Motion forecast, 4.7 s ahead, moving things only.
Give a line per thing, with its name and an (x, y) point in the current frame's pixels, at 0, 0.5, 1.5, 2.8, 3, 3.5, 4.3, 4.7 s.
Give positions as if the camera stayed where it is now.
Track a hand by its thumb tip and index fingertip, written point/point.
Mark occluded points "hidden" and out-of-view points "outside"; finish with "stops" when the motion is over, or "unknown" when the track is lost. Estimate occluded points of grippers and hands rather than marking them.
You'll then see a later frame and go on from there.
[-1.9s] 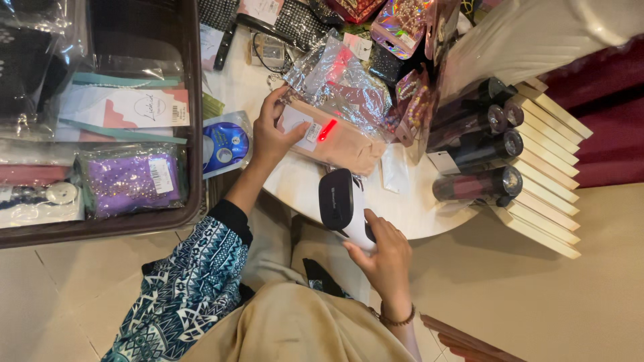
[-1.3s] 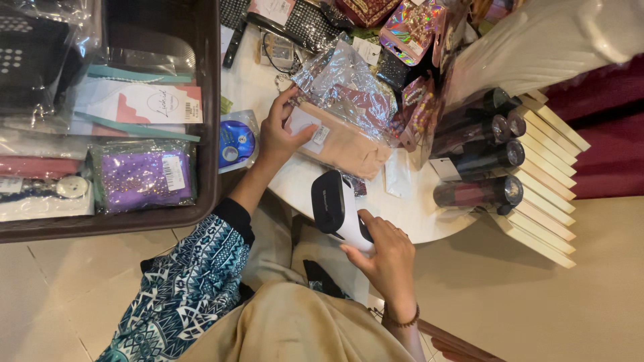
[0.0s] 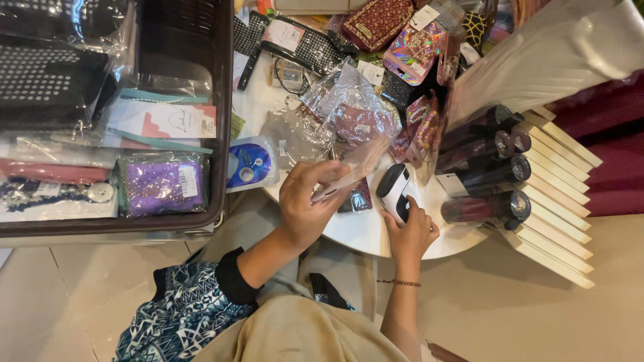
packet of beige toe socks: (352, 171) (351, 213) outside outside outside stops
packet of black dotted socks: (302, 45) (302, 45) (302, 45) (302, 45) (302, 45) (302, 45) (309, 42) (366, 66)
left hand: (351, 181)/(336, 165) (308, 214)/(283, 176) outside (65, 184)/outside (28, 161)/outside (167, 237)/(170, 226) (299, 279)/(299, 272) (333, 215)/(329, 188)
right hand: (382, 215)/(409, 200) (400, 236)/(388, 211) (78, 78)/outside (87, 151)/(70, 105) (143, 178)/(100, 121) (325, 72)/(329, 45) (337, 59)/(338, 52) (401, 105)/(404, 76)

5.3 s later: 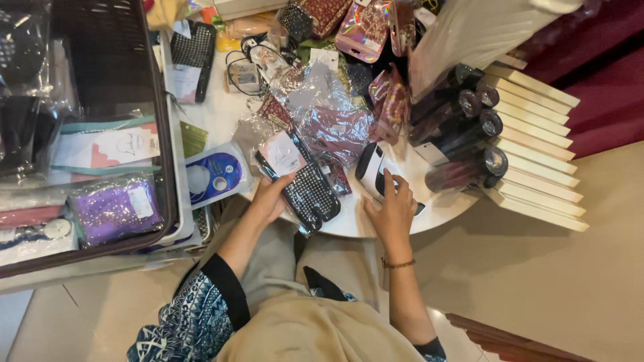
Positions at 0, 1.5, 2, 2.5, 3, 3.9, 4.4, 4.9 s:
black and white barcode scanner: (380, 176) (321, 236) (322, 234) (369, 174) (386, 185) stops
packet of black dotted socks: (298, 179) (299, 182) (299, 181) (301, 187) (304, 199) (95, 171) outside outside
left hand: (296, 173)/(292, 164) (300, 188)/(298, 173) (300, 188)/(297, 171) (304, 187)/(300, 171) (302, 203)/(296, 184) outside (30, 219)/outside (40, 225)/outside
right hand: (367, 202)/(386, 171) (311, 267)/(324, 242) (313, 265)/(322, 245) (356, 194)/(379, 175) (338, 196)/(350, 172) (168, 172)/(145, 129) outside outside

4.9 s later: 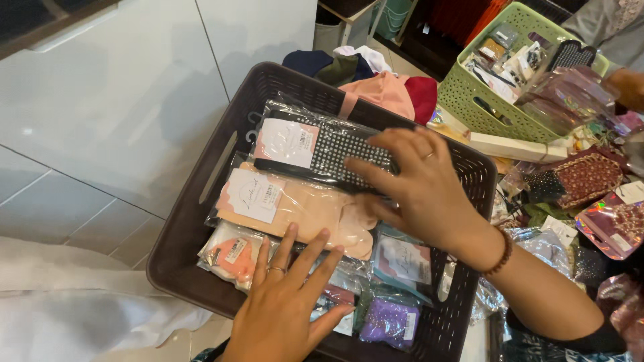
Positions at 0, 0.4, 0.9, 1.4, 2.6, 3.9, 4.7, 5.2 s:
packet of black dotted socks: (477, 210) (477, 210) (477, 210) (477, 210) (440, 196) (466, 311) (462, 308) (470, 310)
left hand: (351, 308)/(342, 251) (348, 304)/(343, 251) (336, 294)/(339, 266) outside/(361, 346) outside (477, 310)/(479, 295) (460, 319)/(468, 297) (472, 322)/(482, 303)
right hand: (357, 199)/(349, 163) (342, 214)/(333, 180) (385, 286)/(376, 222) (567, 300)/(547, 282) (466, 231)/(459, 223) outside outside outside

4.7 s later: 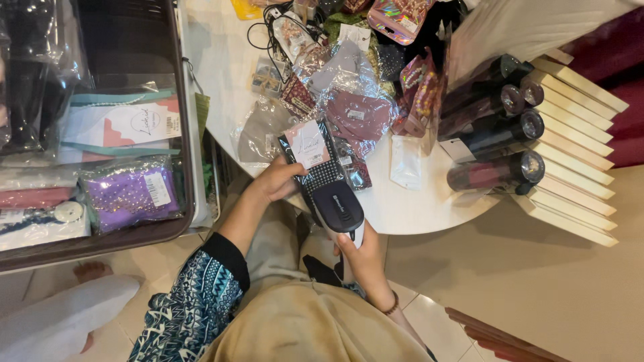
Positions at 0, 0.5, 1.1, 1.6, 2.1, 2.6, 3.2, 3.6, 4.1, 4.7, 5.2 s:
black and white barcode scanner: (340, 211) (339, 214) (350, 200) (402, 170) (418, 177) stops
packet of black dotted socks: (315, 164) (315, 161) (314, 166) (318, 169) (318, 183) (281, 176) outside outside outside outside outside
left hand: (307, 173)/(311, 151) (310, 169)/(315, 148) (311, 174)/(315, 152) (310, 174)/(315, 151) (311, 184)/(313, 165) (224, 216)/(245, 160) outside outside outside (10, 273)/outside (327, 222)/(345, 211)
right hand: (337, 230)/(341, 233) (334, 237)/(340, 239) (334, 220)/(353, 215) (384, 187)/(413, 170) (363, 175)/(366, 153) (306, 189)/(318, 143) outside outside outside (219, 187)/(185, 140) (410, 173)/(411, 156)

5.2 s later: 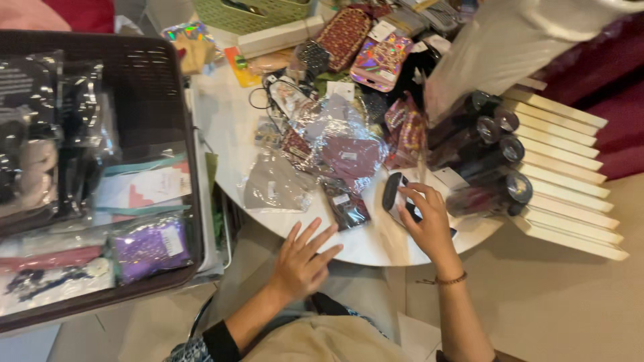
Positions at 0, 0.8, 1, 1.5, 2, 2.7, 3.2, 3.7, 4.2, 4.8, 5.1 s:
black and white barcode scanner: (402, 203) (402, 203) (402, 203) (402, 203) (402, 203) (402, 203) (402, 203) (412, 204) (380, 261) (345, 266) (344, 267)
maroon patterned pouch: (300, 147) (300, 147) (307, 142) (328, 126) (357, 104) (276, 175) stops
green patterned pouch: hidden hidden (369, 134) (357, 115) (347, 135) (331, 166) stops
pink face mask in clear wrapper: (352, 158) (339, 146) (318, 152) (317, 159) (317, 159) hidden hidden hidden hidden hidden hidden
small dark patterned packet: (345, 204) (345, 204) (345, 204) (345, 204) (345, 204) (345, 204) (362, 196) stops
left hand: (326, 259)/(340, 247) (378, 166)/(378, 154) (357, 154)/(360, 139) (370, 139)/(369, 135) (310, 103)/(318, 91) (353, 198)/(332, 172) (337, 210)/(336, 174) (335, 217)/(343, 180) (338, 220)/(341, 180) (340, 217)/(339, 180) (335, 221)/(339, 181)
right hand: (400, 206)/(399, 190) (393, 220)/(414, 202) (394, 219)/(416, 201) (396, 220)/(418, 201) (396, 220)/(417, 201) (396, 221)/(418, 203) (397, 222)/(419, 203) (401, 223)/(424, 204) (353, 286)/(360, 290) (327, 298)/(338, 304) (327, 298)/(335, 305)

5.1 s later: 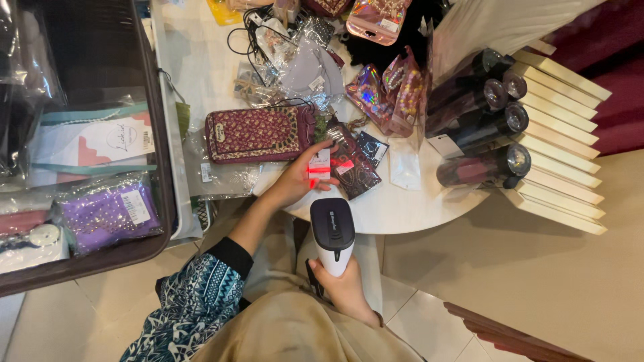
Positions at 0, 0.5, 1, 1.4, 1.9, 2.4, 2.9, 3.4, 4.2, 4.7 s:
black and white barcode scanner: (332, 233) (339, 234) (340, 231) (399, 180) (397, 170) (400, 186) (400, 186) hidden hidden hidden
maroon patterned pouch: (259, 134) (259, 134) (259, 134) (259, 133) (260, 130) (326, 154) (242, 238) outside outside outside
left hand: (324, 185)/(331, 142) (320, 182)/(329, 137) (319, 184)/(325, 139) (279, 164)/(287, 137) (280, 152)/(274, 111) (321, 177)/(300, 144) (132, 354)/(90, 323) outside outside outside
right hand: (312, 262)/(321, 270) (319, 265)/(328, 277) (324, 264)/(334, 266) (384, 204)/(410, 182) (386, 194)/(407, 171) (361, 216)/(435, 163) (260, 272)/(256, 225) outside outside outside

